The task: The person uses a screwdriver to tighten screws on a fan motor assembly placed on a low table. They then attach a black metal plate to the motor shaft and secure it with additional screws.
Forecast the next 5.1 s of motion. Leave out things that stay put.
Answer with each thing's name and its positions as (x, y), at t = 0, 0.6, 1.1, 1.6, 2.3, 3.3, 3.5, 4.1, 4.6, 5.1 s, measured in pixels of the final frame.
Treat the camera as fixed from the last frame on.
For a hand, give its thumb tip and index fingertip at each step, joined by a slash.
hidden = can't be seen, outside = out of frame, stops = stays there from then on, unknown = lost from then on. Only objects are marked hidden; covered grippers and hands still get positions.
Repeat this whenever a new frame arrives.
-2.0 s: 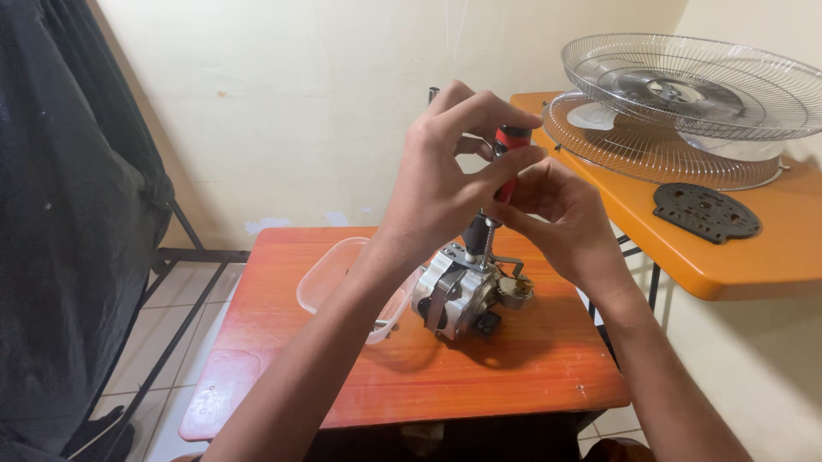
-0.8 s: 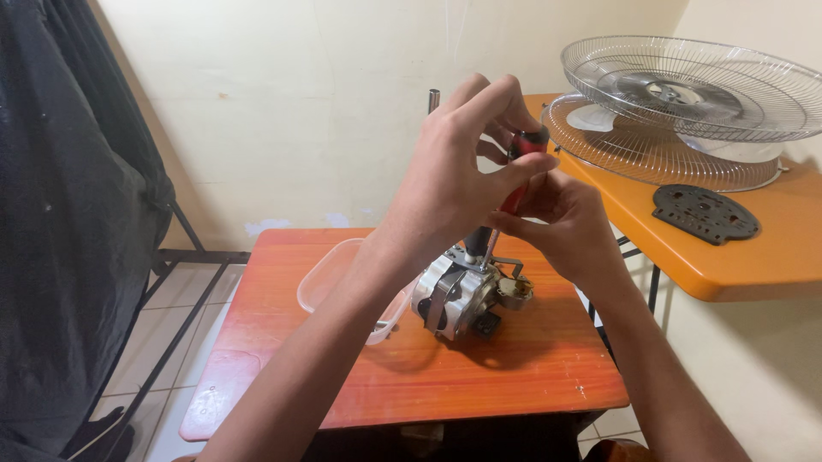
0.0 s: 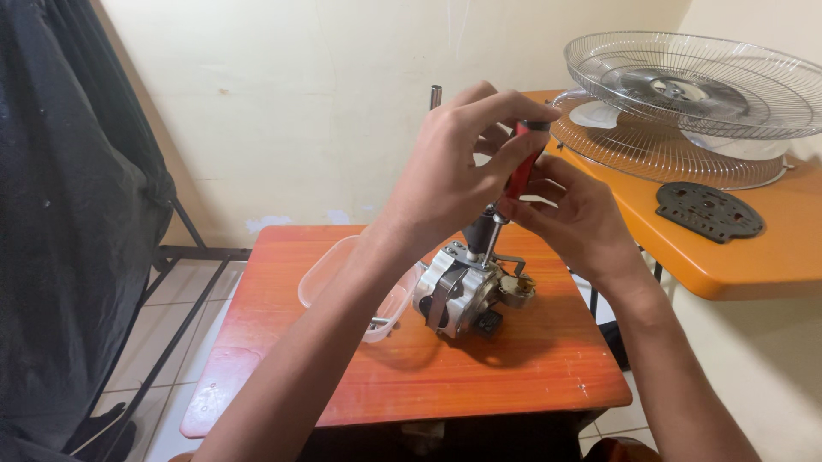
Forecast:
red and black screwdriver: (512, 187) (510, 187) (502, 185) (502, 189) (501, 186) (489, 181) (475, 186) (416, 190) (297, 203) (294, 223)
left hand: (543, 141)/(553, 117) (546, 145)/(555, 113) (516, 142)/(548, 96) (512, 156)/(550, 103) (514, 139)/(536, 104) (506, 205)/(507, 101) (489, 220)/(475, 105) (449, 228)/(377, 123) (335, 219)/(224, 150) (309, 238)/(285, 187)
right hand: (506, 206)/(506, 172) (510, 208)/(503, 182) (516, 207)/(515, 174) (511, 209)/(519, 175) (506, 213)/(509, 177) (501, 258)/(505, 247) (492, 274)/(497, 264) (477, 275)/(482, 263) (397, 267)/(400, 255) (376, 304)/(364, 295)

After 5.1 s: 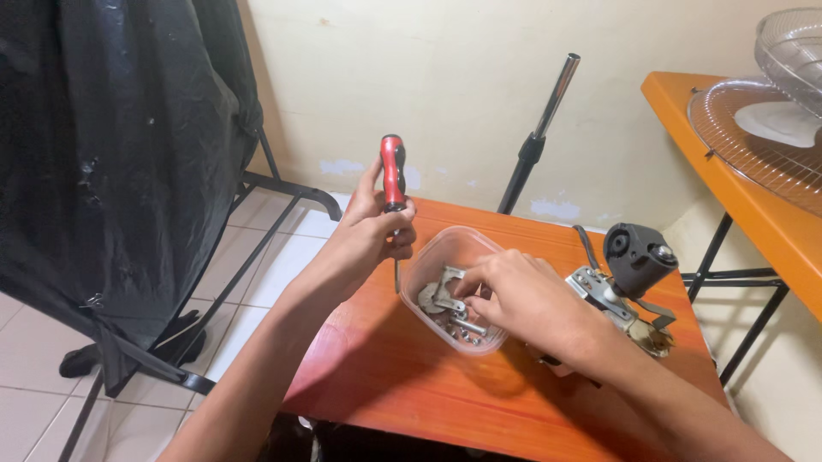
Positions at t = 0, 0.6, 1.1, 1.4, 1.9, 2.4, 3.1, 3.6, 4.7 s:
red and black screwdriver: (393, 195) (434, 216) (427, 205) (423, 201) (419, 201) (414, 200) (402, 201) (357, 143) (540, 173)
clear plastic parts container: (453, 289) (454, 278) (460, 267) (459, 267) (462, 261) (468, 246) (456, 253) (469, 257) (469, 257)
left hand: (411, 217)/(386, 151) (439, 244)/(425, 238) (445, 224)/(437, 217) (443, 222)/(432, 214) (442, 218)/(433, 208) (441, 215)/(428, 211) (420, 209)/(407, 218) (355, 146)/(374, 159) (562, 209)/(569, 182)
right hand: (473, 306)/(457, 291) (473, 302)/(455, 288) (492, 297)/(460, 285) (478, 285)/(456, 276) (482, 287)/(457, 277) (464, 276)/(473, 271) (456, 264)/(444, 251) (492, 275)/(479, 255) (638, 312)/(634, 294)

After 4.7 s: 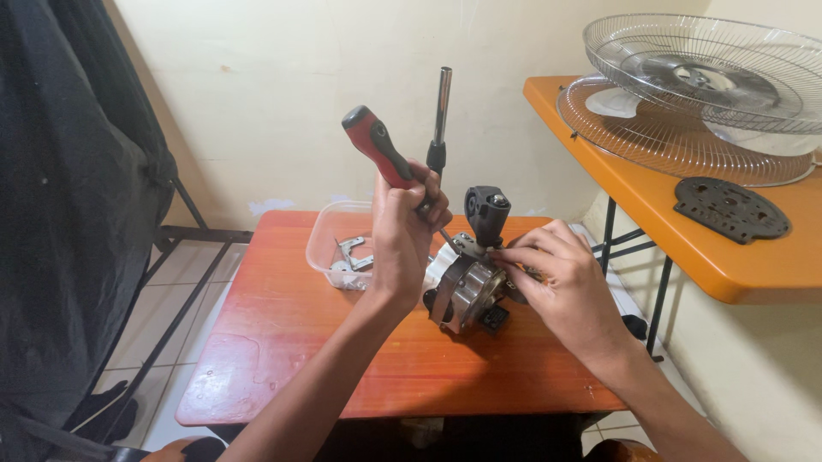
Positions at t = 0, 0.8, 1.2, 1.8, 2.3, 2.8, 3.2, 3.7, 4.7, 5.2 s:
red and black screwdriver: (396, 169) (429, 174) (444, 180) (489, 186) (551, 175) (548, 159) (542, 173) (540, 179) (536, 176) (527, 170)
left hand: (417, 195)/(421, 173) (453, 208)/(454, 176) (463, 212)/(468, 188) (502, 212)/(508, 192) (548, 207)/(559, 108) (573, 167)/(586, 101) (590, 159)/(581, 103) (557, 128)/(594, 102) (583, 144)/(554, 116) (540, 140)/(565, 92)
right hand: (505, 270)/(499, 256) (501, 270)/(497, 254) (500, 270)/(500, 254) (502, 260)/(511, 235) (511, 270)/(502, 244) (504, 265)/(510, 239) (556, 182)/(539, 168) (548, 172)/(540, 153) (532, 177)/(538, 159) (542, 178)/(531, 156)

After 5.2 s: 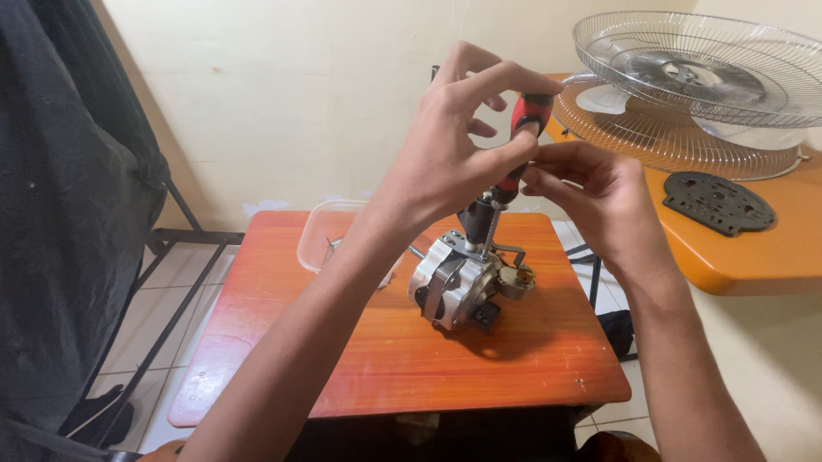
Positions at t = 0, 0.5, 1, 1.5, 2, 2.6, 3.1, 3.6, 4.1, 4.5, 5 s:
left hand: (525, 136)/(548, 88) (561, 146)/(556, 104) (518, 108)/(559, 78) (547, 113)/(570, 86) (545, 117)/(575, 87) (548, 123)/(562, 89) (536, 132)/(557, 85) (530, 139)/(544, 92) (544, 146)/(541, 94) (528, 131)/(552, 81) (521, 140)/(539, 87)
right hand: (529, 174)/(518, 153) (522, 177)/(509, 168) (516, 179)/(515, 165) (515, 186)/(521, 168) (516, 184)/(519, 155) (509, 184)/(506, 175) (512, 182)/(502, 165) (503, 185)/(499, 172) (495, 200)/(500, 181) (504, 195)/(506, 177) (505, 219)/(517, 192)

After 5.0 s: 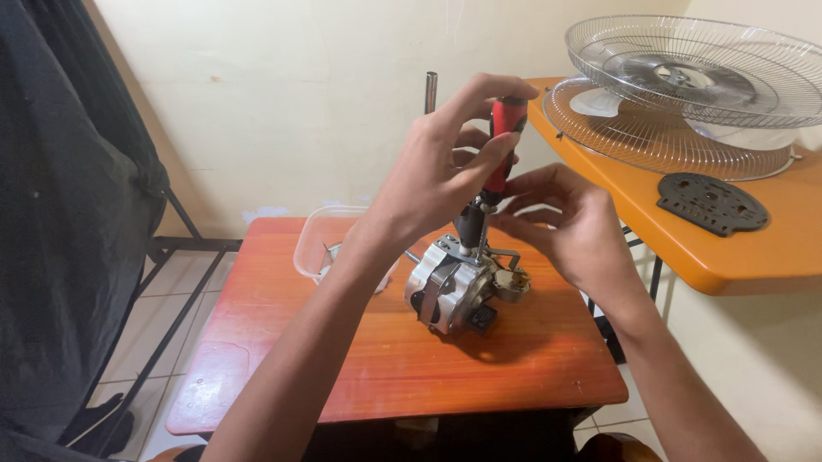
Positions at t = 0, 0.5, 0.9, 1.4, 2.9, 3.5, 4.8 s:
red and black screwdriver: (497, 169) (494, 169) (480, 198) (481, 205) (490, 185) (497, 184) (440, 210)
metal fan motor assembly: (457, 281) (457, 281) (459, 286) (459, 282) (456, 281) (458, 280) (447, 264)
left hand: (513, 142)/(529, 89) (513, 192)/(513, 94) (500, 230)/(493, 148) (484, 236)/(499, 166) (498, 161)/(530, 118) (525, 157)/(546, 108) (479, 234)/(432, 145)
right hand: (500, 219)/(511, 193) (444, 306)/(481, 250) (461, 323)/(468, 248) (481, 284)/(479, 257) (480, 282)/(481, 256) (478, 281)/(478, 252) (483, 260)/(481, 247)

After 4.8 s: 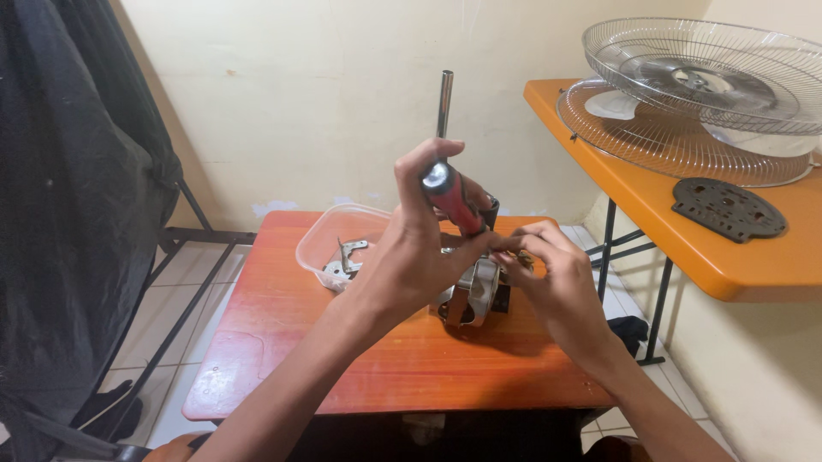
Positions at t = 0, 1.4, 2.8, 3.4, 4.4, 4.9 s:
red and black screwdriver: (460, 209) (304, 200) (336, 256) (330, 248) stops
metal fan motor assembly: (474, 282) (474, 282) (474, 282) (471, 264) (476, 242) (475, 238)
left hand: (496, 234)/(454, 144) (342, 214)/(269, 147) (352, 259)/(344, 236) (485, 317)/(442, 241) (470, 252)/(450, 200) (478, 243)/(447, 205)
right hand: (497, 261)/(495, 249) (387, 261)/(380, 258) (410, 273)/(405, 256) (495, 258)/(487, 236) (520, 223)/(511, 214) (503, 223)/(511, 199)

